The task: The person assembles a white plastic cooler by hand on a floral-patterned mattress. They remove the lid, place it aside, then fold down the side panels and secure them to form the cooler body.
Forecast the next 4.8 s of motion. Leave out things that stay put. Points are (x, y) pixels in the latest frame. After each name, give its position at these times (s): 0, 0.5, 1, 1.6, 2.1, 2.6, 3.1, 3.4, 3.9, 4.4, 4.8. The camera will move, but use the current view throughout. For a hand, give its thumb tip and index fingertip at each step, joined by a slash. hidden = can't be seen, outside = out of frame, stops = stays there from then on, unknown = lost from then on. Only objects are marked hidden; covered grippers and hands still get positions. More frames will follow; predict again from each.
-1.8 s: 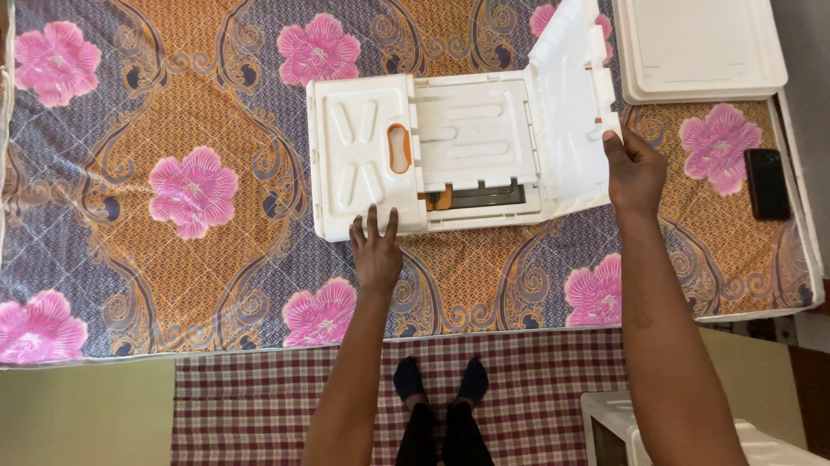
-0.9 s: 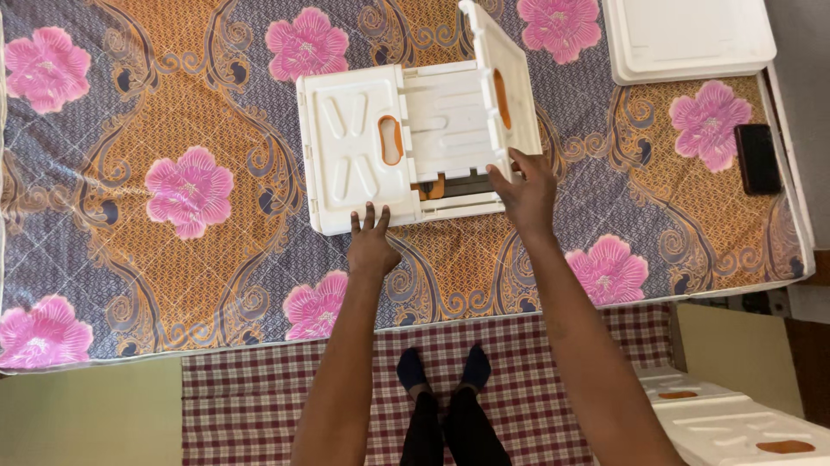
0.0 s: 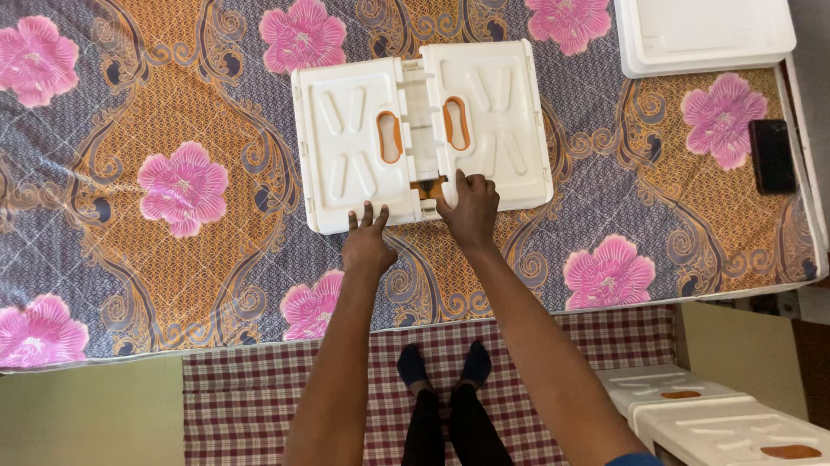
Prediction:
white folding cooler body with orange handles: (421, 135) (424, 135) (447, 166) stops
left hand: (387, 255)/(386, 205) (385, 256)/(386, 206) (394, 234)/(369, 201) (327, 349)/(350, 258) outside/(385, 332) outside/(419, 422) outside outside outside outside outside
right hand: (439, 200)/(460, 172) (436, 205)/(456, 177) (443, 216)/(465, 178) (583, 272)/(595, 217) (712, 409)/(705, 306) outside/(821, 424) outside outside outside outside outside

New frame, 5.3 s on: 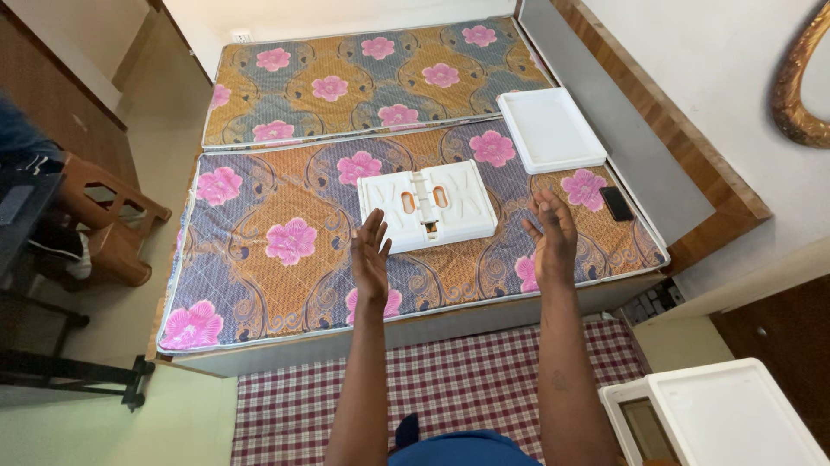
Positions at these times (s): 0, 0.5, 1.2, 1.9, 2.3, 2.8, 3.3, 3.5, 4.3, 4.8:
left hand: (356, 233)/(374, 211) (356, 247)/(372, 220) (324, 276)/(337, 243) (231, 273)/(255, 241) (222, 271)/(251, 239) (254, 243)/(274, 214) (318, 206)/(328, 184) (334, 193)/(345, 176) (320, 148)/(332, 143) (335, 168)/(345, 165)
right hand: (547, 204)/(544, 190) (553, 211)/(544, 195) (526, 240)/(513, 217) (423, 255)/(430, 229) (410, 249)/(420, 227) (430, 214)/(434, 198) (475, 178)/(474, 166) (483, 166)/(480, 158) (469, 126)/(475, 125) (485, 145)/(483, 149)

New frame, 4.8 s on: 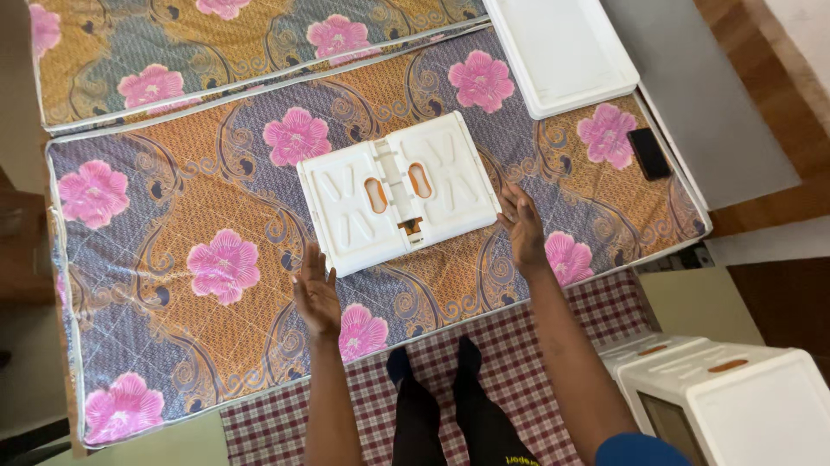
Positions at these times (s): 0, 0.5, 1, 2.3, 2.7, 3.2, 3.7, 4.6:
white folding cooler body with orange handles: (399, 193) (399, 193) (399, 193) (403, 210) (406, 216) (413, 220) (413, 222) (437, 176)
left hand: (295, 277)/(307, 245) (317, 271)/(319, 254) (326, 266)/(322, 253) (338, 276)/(326, 267) (336, 274)/(321, 272) (338, 265)/(337, 265) (325, 267)/(324, 270) (403, 249)/(382, 237)
right hand: (524, 199)/(513, 183) (511, 200)/(504, 191) (495, 204)/(496, 195) (486, 232)/(495, 226) (500, 234)/(504, 236) (510, 247)/(505, 252) (523, 258)/(515, 258) (552, 296)/(541, 278)

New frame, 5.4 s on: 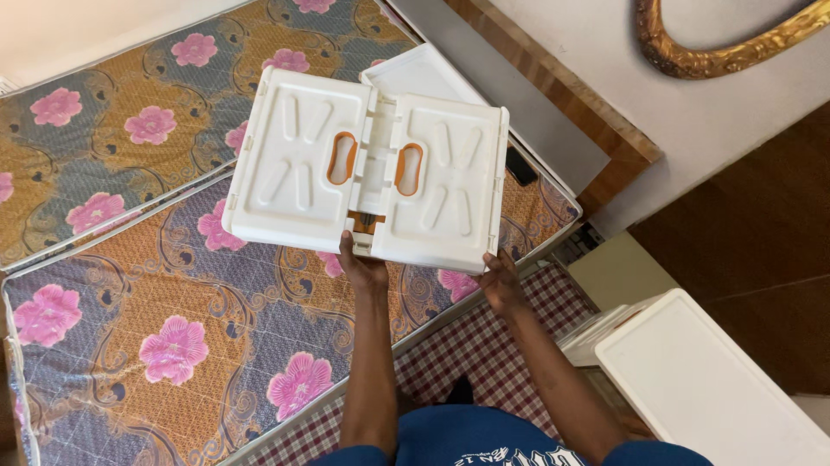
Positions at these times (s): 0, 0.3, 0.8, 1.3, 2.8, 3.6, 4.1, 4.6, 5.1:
white folding cooler body with orange handles: (373, 170) (400, 176) (422, 148) (448, 81) (434, 47) (432, 63) stops
left hand: (349, 234)/(346, 216) (366, 234)/(359, 216) (373, 189)/(377, 181) (425, 147)/(413, 143) (429, 121)/(412, 126) (426, 121)/(407, 123) (429, 123)/(410, 132) (425, 130)/(408, 138) (418, 126)/(406, 138)
right hand: (489, 256)/(480, 241) (505, 227)/(494, 220) (520, 201)/(506, 196) (526, 152)/(515, 146) (490, 92)/(483, 99) (480, 105)/(478, 113) (483, 102)/(478, 113) (479, 110)/(478, 118) (481, 110)/(478, 119)

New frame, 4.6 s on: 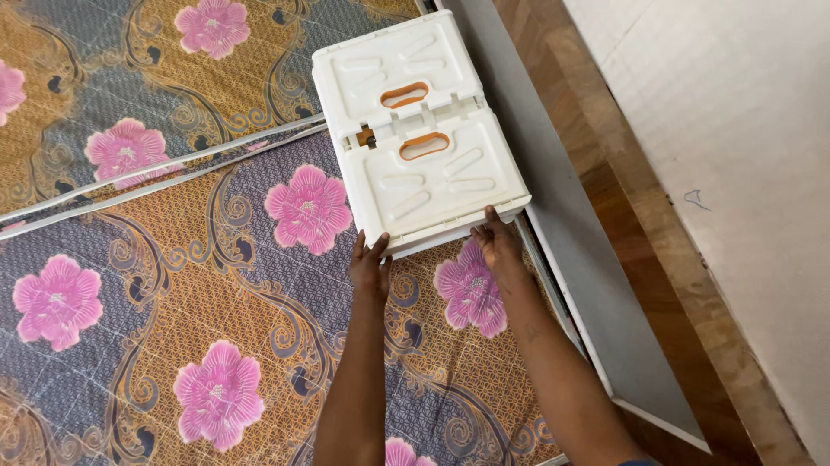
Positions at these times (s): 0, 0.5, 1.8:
white folding cooler body with orange handles: (418, 129) (414, 130) (328, 410)
left hand: (384, 239)/(362, 230) (367, 244)/(354, 238) outside/(217, 388)
right hand: (487, 208)/(487, 210) (490, 210)/(486, 217) outside/(563, 394)

